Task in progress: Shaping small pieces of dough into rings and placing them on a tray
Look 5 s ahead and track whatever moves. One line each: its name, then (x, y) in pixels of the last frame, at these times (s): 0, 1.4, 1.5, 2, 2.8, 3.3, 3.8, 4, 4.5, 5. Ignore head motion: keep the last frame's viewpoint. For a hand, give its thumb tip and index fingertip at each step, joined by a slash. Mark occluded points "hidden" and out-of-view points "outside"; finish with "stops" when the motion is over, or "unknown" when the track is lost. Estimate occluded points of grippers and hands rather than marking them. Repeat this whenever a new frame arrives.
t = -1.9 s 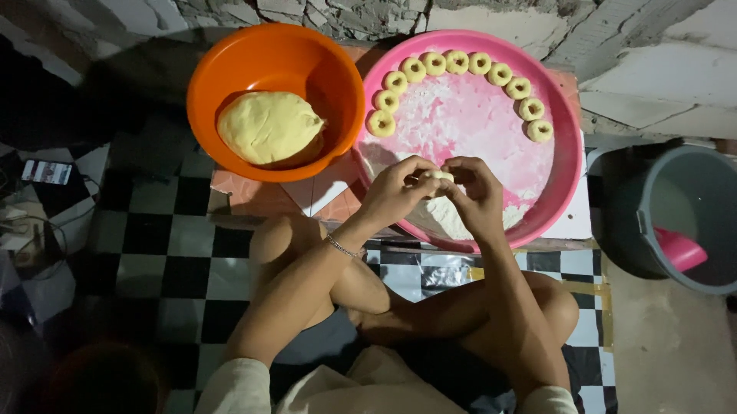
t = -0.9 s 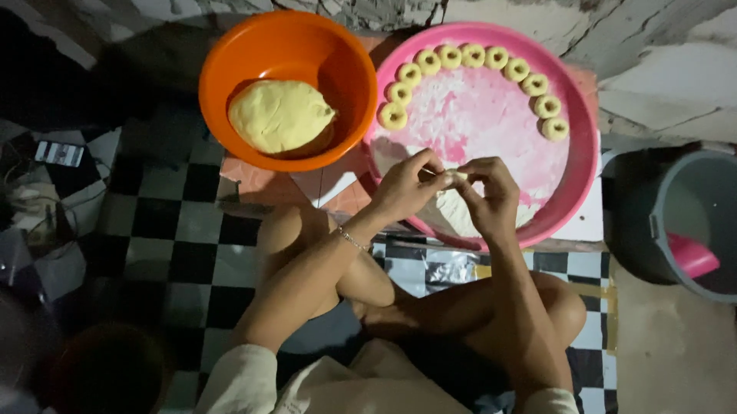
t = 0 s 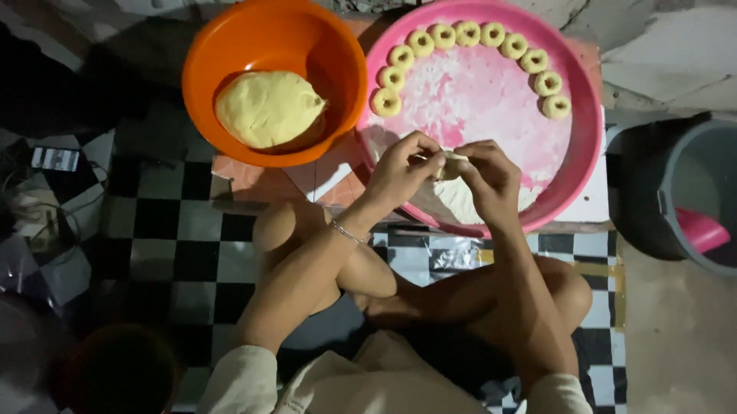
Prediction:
small piece of yellow dough: (450, 164) (457, 150) (455, 152) (452, 157) (471, 174) (473, 160) (454, 142) (453, 144) (444, 151) (451, 157)
left hand: (444, 158)/(441, 154) (452, 151)/(453, 146) (448, 152)/(457, 145) (450, 140)/(449, 145) (476, 167)/(469, 169) (467, 153)/(464, 149) (442, 131)/(441, 136) (447, 136)/(445, 140) (443, 142)/(442, 144) (444, 146)/(447, 141)
right hand: (454, 162)/(456, 154) (449, 155)/(447, 143) (450, 155)/(453, 141) (451, 161)/(457, 131) (467, 175)/(476, 158) (470, 159)/(488, 138) (449, 144)/(456, 116) (450, 145)/(454, 129) (447, 149)/(450, 139) (450, 154)/(449, 143)

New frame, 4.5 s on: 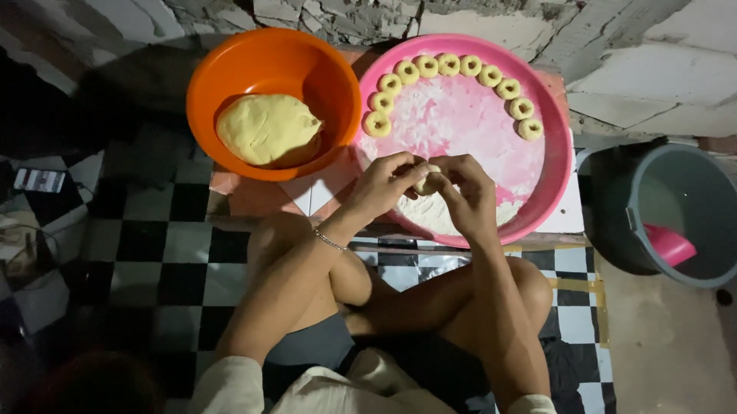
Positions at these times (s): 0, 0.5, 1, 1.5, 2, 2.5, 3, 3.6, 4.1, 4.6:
left hand: (425, 168)/(425, 170) (427, 172)/(429, 168) (420, 175)/(421, 170) (426, 179)/(425, 174) (425, 179)/(422, 167) (428, 179)/(426, 180) (424, 182)/(424, 179) (427, 185)/(429, 182) (423, 180)/(423, 179) (425, 178)/(427, 182)

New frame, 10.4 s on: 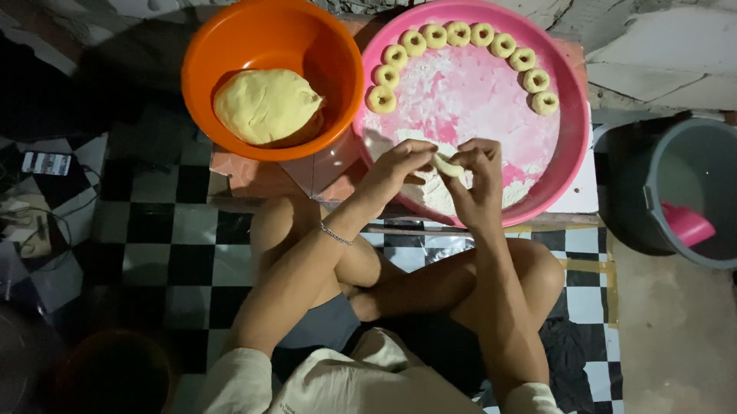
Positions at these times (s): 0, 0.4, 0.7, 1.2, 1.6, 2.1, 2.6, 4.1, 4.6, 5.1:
small piece of yellow dough: (447, 166) (431, 159) (436, 165) (423, 165) (426, 170) (433, 175) stops
left hand: (430, 152)/(438, 148) (429, 157)/(429, 142) (433, 166)/(432, 154) (425, 171)/(425, 157) (429, 169)/(428, 148) (430, 159)/(435, 151) (430, 158)/(435, 143) (426, 157)/(436, 141) (430, 161)/(438, 148) (428, 158)/(437, 141)
right hand: (437, 165)/(450, 164) (437, 171)/(449, 141) (437, 170)/(440, 149) (430, 174)/(435, 149) (429, 174)/(432, 156) (438, 171)/(436, 155) (441, 172)/(443, 148) (443, 167)/(436, 151) (442, 168)/(435, 156) (443, 167)/(442, 144)

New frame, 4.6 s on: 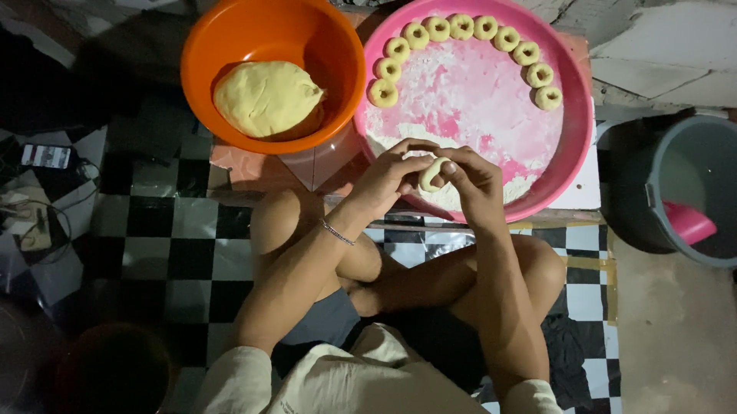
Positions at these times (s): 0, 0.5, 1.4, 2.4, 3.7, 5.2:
left hand: (432, 156)/(440, 144) (430, 153)/(440, 136) (421, 144)/(432, 134) (430, 156)/(437, 138) (425, 163)/(434, 138) (413, 171)/(429, 134)
right hand: (445, 164)/(437, 152) (445, 163)/(444, 139) (442, 167)/(439, 146) (445, 163)/(436, 149) (446, 162)/(444, 140) (440, 167)/(433, 149)

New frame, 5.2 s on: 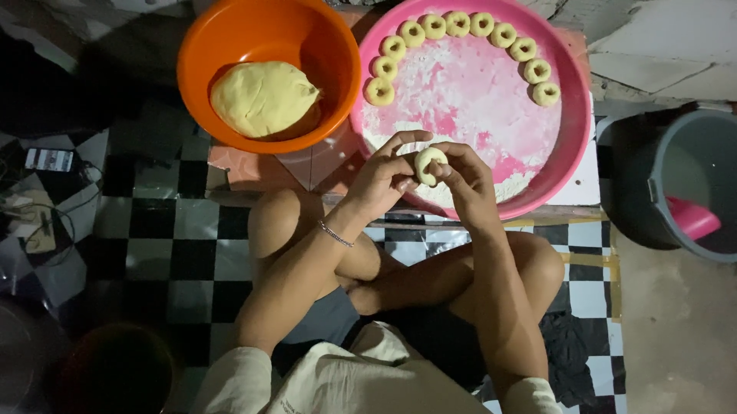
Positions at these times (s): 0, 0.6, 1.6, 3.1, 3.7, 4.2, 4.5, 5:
small piece of yellow dough: (431, 166) (428, 166) (431, 166) (430, 161) (430, 167) (426, 161) (424, 168) (449, 170)
left hand: (412, 170)/(427, 132) (407, 149)/(423, 133) (418, 154)/(428, 133) (421, 157)/(423, 135) (422, 153)/(425, 135) (414, 148)/(414, 125) (418, 152)/(422, 135) (433, 188)/(443, 167)
right hand: (439, 165)/(432, 147) (436, 166)/(434, 145) (442, 164)/(437, 139) (438, 167)/(437, 140) (438, 162)/(430, 147) (431, 166)/(431, 144) (434, 169)/(431, 153) (458, 166)/(454, 146)

